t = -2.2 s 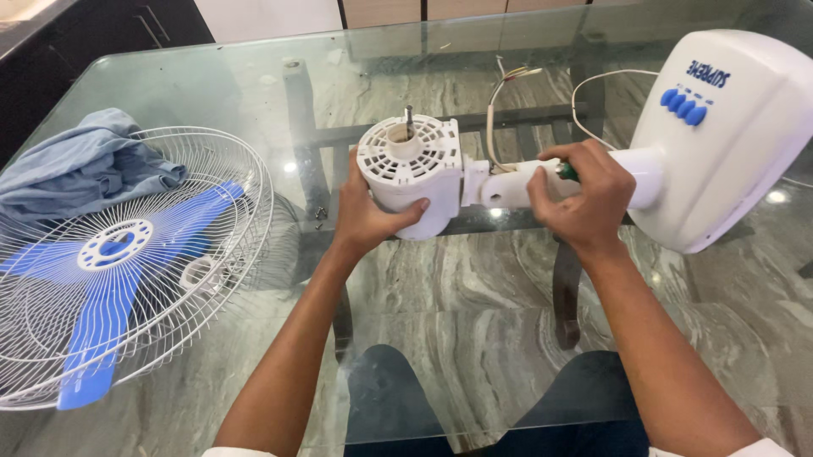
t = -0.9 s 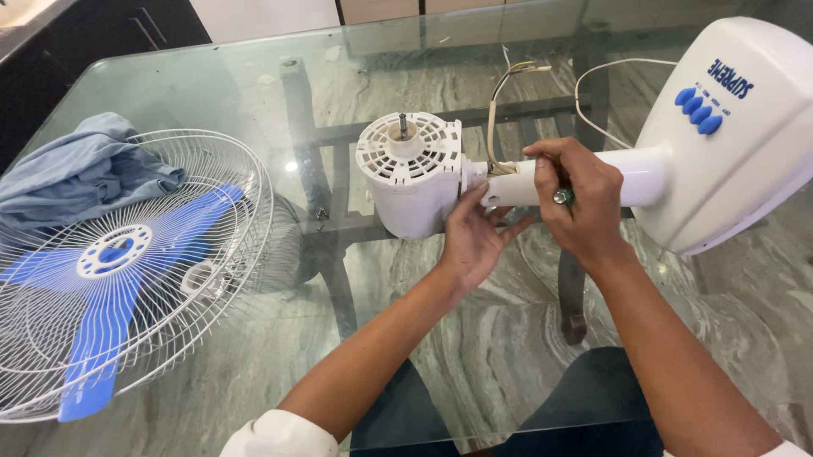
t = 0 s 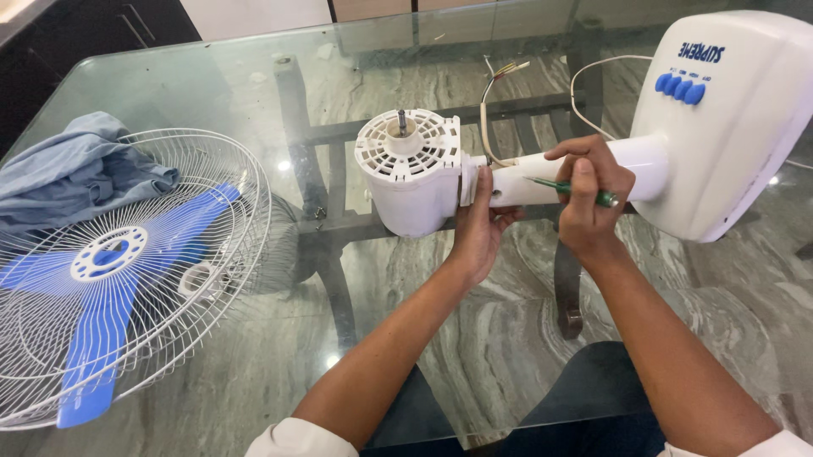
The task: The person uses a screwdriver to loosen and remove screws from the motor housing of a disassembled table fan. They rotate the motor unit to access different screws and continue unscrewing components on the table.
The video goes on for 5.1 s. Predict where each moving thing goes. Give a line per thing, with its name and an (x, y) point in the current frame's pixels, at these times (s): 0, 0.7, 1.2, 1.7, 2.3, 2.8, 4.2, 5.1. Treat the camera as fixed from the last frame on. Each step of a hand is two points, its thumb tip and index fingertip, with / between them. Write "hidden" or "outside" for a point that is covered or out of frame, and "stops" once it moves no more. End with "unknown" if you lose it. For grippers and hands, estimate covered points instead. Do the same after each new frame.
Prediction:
white table fan body: (597, 173) (598, 185) (599, 178) (604, 146) (595, 144) (597, 152) (599, 169) (599, 161)
green-handled screwdriver: (572, 189) (538, 160) (535, 156) (549, 143) (539, 128) (533, 117) (516, 130) outside
left hand: (481, 170)/(506, 173) (488, 181)/(498, 174) (473, 182)/(503, 210) (476, 190)/(496, 194) (494, 167)/(501, 152) (520, 183)/(512, 153) (509, 170)/(520, 164) (551, 204)/(545, 185)
right hand: (585, 156)/(556, 157) (511, 171)/(530, 166) (522, 207)/(527, 161) (521, 164)/(535, 128) (514, 138)/(519, 116) (513, 133)/(510, 121) (497, 129)/(528, 132) outside

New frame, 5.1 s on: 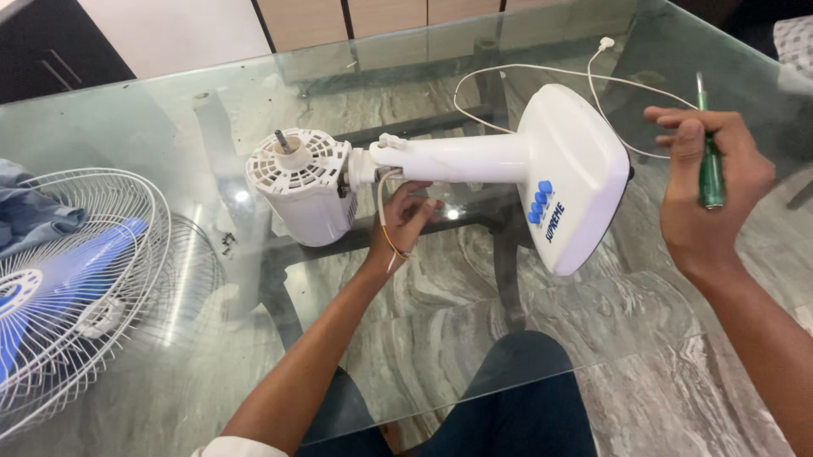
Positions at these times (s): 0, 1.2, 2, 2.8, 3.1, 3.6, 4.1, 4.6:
white table fan body: (470, 160) (522, 138) (526, 143) (506, 145) (506, 147) (508, 158) (479, 174) (442, 174)
green-handled screwdriver: (708, 150) (643, 221) (628, 228) (614, 225) (607, 232) (628, 239) (618, 234) (594, 227)
left hand: (431, 201)/(429, 185) (631, 198)/(644, 132) (578, 218)/(609, 164) (539, 218)/(541, 160) (552, 223)/(545, 159) (523, 215)/(500, 138) (477, 229)/(448, 136) (434, 243)/(417, 181)
right hand: (685, 119)/(671, 125) (610, 223)/(624, 196) (612, 215)/(628, 214) (597, 222)/(614, 217) (590, 234)/(607, 227) (609, 236)/(629, 230) (602, 230)/(621, 225) (581, 224)/(594, 217)

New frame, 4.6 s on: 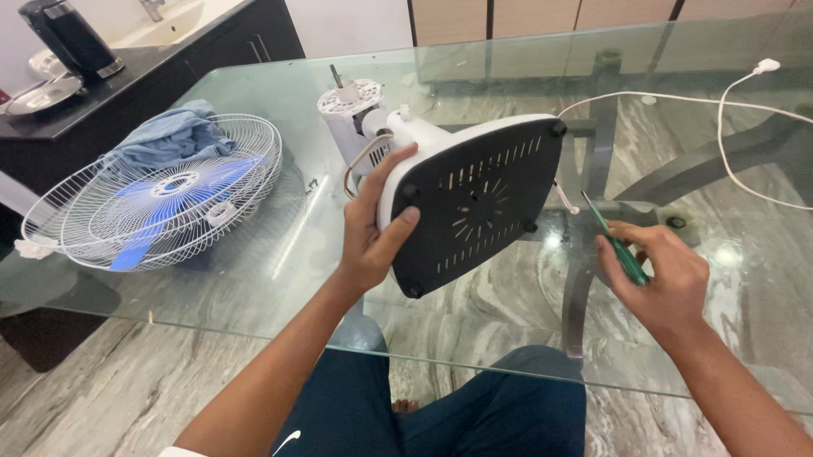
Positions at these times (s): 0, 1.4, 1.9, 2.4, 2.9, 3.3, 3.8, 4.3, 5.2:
white table fan body: (429, 147) (395, 121) (398, 117) (393, 109) (389, 107) (386, 108) (396, 109) stops
green-handled screwdriver: (615, 242) (442, 213) (428, 223) (420, 224) (414, 220) (419, 217) (445, 209) (446, 213) (449, 215)
left hand: (413, 210)/(406, 151) (364, 202)/(355, 167) (373, 199)/(370, 166) (376, 187)/(373, 156) (375, 186)/(371, 155) (376, 185)/(373, 155) (395, 170)/(396, 152) stops
right hand: (603, 238)/(615, 231) (431, 213)/(437, 207) (418, 227)/(417, 216) (409, 225)/(418, 214) (403, 222)/(409, 212) (408, 216)/(417, 210) (434, 212)/(434, 214) (431, 211)/(445, 201) (438, 215)/(428, 215)

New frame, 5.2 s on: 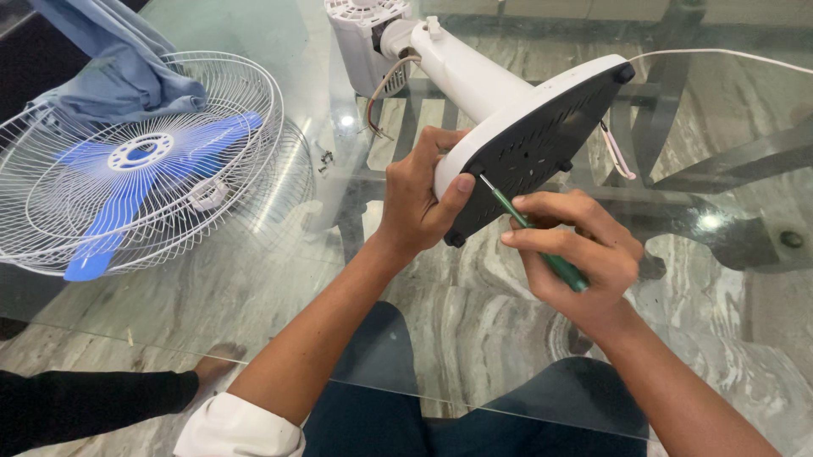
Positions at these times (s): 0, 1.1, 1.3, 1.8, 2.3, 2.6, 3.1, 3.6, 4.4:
white table fan body: (476, 81) (498, 101) (526, 116) (558, 127) (529, 113) (529, 119) (526, 116) (518, 119) (535, 118)
green-handled screwdriver: (533, 235) (610, 220) (653, 224) (733, 226) (692, 219) (701, 203) (605, 143) (540, 103) (491, 91)
left hand: (470, 169)/(462, 143) (519, 241)/(512, 151) (542, 280)/(556, 187) (458, 149)/(434, 119) (426, 125)/(443, 124) (432, 135)/(444, 141) (441, 146)/(432, 162) (448, 157)/(440, 168) (460, 135)/(436, 160)
right hand: (513, 230)/(508, 235) (533, 235)/(594, 204) (551, 229)/(634, 210) (603, 220)/(675, 192) (600, 223)/(674, 200) (625, 218)/(686, 193) (696, 209)/(729, 181) (501, 89)/(507, 83) (452, 86)/(465, 90)

